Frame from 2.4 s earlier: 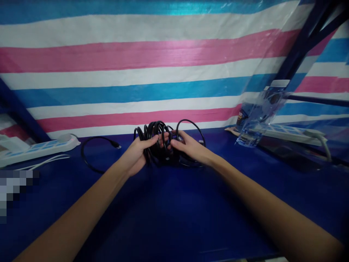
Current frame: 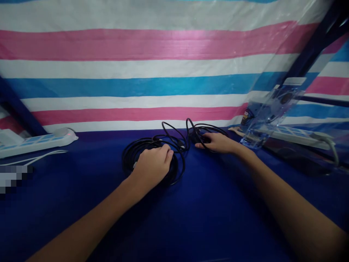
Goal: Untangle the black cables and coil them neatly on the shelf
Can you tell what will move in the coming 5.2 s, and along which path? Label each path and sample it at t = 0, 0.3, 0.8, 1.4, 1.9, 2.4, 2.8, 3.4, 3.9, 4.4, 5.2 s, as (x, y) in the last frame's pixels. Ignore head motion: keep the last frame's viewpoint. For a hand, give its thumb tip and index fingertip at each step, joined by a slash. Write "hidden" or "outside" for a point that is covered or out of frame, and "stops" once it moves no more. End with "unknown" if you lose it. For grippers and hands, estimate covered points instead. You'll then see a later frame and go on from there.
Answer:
black cable: (206, 137) (207, 139) (202, 144) (191, 136) (190, 135) (183, 138) (178, 139) (198, 114) (171, 135) (164, 136) (167, 136)
black cable: (173, 137) (173, 137) (173, 137) (155, 128) (151, 135) (145, 134) (142, 134) (140, 138) (134, 132) stops
black cable bundle: (150, 160) (144, 158) (124, 151) (99, 148) stops
left hand: (172, 149)/(170, 155) (192, 177)/(187, 154) (147, 146)/(145, 140) (171, 140)/(169, 136) (151, 131)/(149, 133) (138, 131)/(134, 118) (166, 153)/(171, 149) (160, 153)/(154, 138) (157, 125)/(169, 129) (152, 128)/(142, 142) (144, 122)/(153, 138)
right hand: (197, 141)/(202, 140) (192, 137)/(199, 146) (190, 157)/(189, 147) (175, 148)/(172, 151) (199, 117)/(196, 123) unknown

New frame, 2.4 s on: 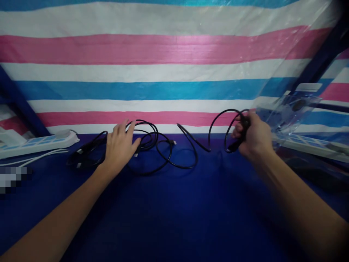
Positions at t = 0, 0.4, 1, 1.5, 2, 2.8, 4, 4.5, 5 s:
black cable: (186, 145) (180, 147) (203, 121) (173, 143) (166, 144) (169, 143) (136, 128) (168, 140) (174, 146)
black cable: (146, 140) (142, 139) (140, 143) (134, 138) stops
left hand: (139, 136)/(135, 122) (167, 161)/(172, 157) (161, 160)/(155, 143) (159, 131)/(171, 136) (153, 134)/(142, 149) (145, 127)/(154, 145) (95, 110)/(111, 132) (143, 123)/(152, 153) (166, 137)/(175, 150)

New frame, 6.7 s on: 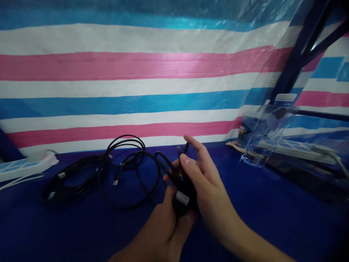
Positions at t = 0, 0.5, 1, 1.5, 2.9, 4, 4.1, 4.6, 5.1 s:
black cable: (179, 183) (158, 179) (166, 187) (168, 190) (171, 188) (195, 156) stops
left hand: (195, 212)/(196, 187) (178, 181)/(171, 183) (159, 216)/(159, 215) (163, 212)/(166, 200) (174, 208)/(175, 214) (199, 143)/(198, 136) (195, 135)/(194, 130) (178, 155)/(179, 152) unknown
right hand: (183, 152)/(186, 135) (175, 167)/(166, 162) (171, 177)/(168, 171) (176, 188)/(202, 201) (179, 182)/(176, 185) (215, 144)/(209, 148) (217, 143)/(210, 148) (206, 151)/(203, 145) (205, 155)/(202, 149)

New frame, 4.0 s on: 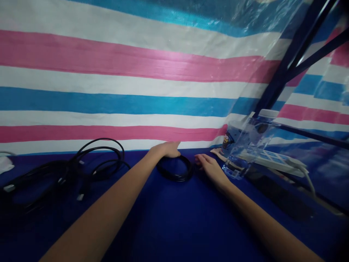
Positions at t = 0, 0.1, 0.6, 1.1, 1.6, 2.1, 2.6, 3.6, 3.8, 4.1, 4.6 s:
black cable: (175, 167) (173, 166) (173, 166) (174, 166) (175, 169) (170, 173) stops
black cable: (98, 166) (98, 166) (98, 166) (98, 166) (98, 166) (105, 175) (113, 168) (120, 184) (120, 185) (130, 195) (132, 197)
left hand: (181, 152)/(181, 143) (176, 145)/(177, 137) (150, 172)/(154, 166) unknown
right hand: (196, 154)/(191, 157) (198, 154)/(192, 157) (186, 163)/(183, 155) (186, 166)/(184, 158) (188, 159)/(188, 155) (137, 195)/(139, 180) (131, 173)/(130, 170) (126, 198)/(125, 156) (128, 198)/(125, 190) (123, 179)/(124, 180) (138, 191)/(129, 169)

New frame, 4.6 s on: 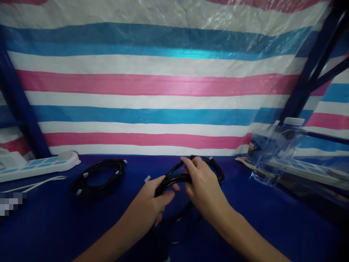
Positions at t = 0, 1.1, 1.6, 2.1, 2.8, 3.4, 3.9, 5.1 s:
black cable: (173, 191) (177, 194) (164, 187) (167, 169) (173, 172) (180, 185) (181, 190) (178, 196)
left hand: (178, 192)/(179, 190) (163, 183)/(174, 200) (157, 175)/(158, 176) (164, 179)/(167, 176) (174, 157)/(174, 168) (184, 183)/(173, 195) (183, 189)/(174, 206) (179, 197)/(167, 219)
right hand: (190, 178)/(180, 162) (185, 165)/(189, 173) (178, 170)/(176, 164) (174, 175)/(166, 173) (190, 172)/(189, 168) (195, 182)/(185, 171) (186, 178)/(183, 182) (186, 193)/(183, 196)

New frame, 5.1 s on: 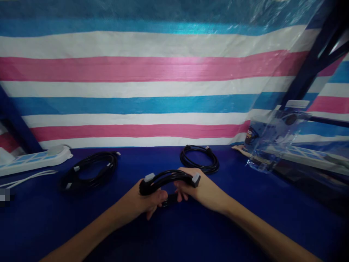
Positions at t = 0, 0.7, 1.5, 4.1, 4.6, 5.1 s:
black cable: (169, 186) (210, 147) (202, 154) stops
black cable bundle: (90, 172) (90, 172) (90, 172) (93, 169) (87, 172) (115, 157)
left hand: (166, 188)/(154, 209) (203, 144)/(200, 144) (192, 149)/(187, 148) (117, 171)/(110, 159) (114, 174)/(109, 162) (125, 142)/(120, 132)
right hand: (176, 183)/(173, 186) (213, 141)/(214, 141) (215, 147)/(210, 143) unknown

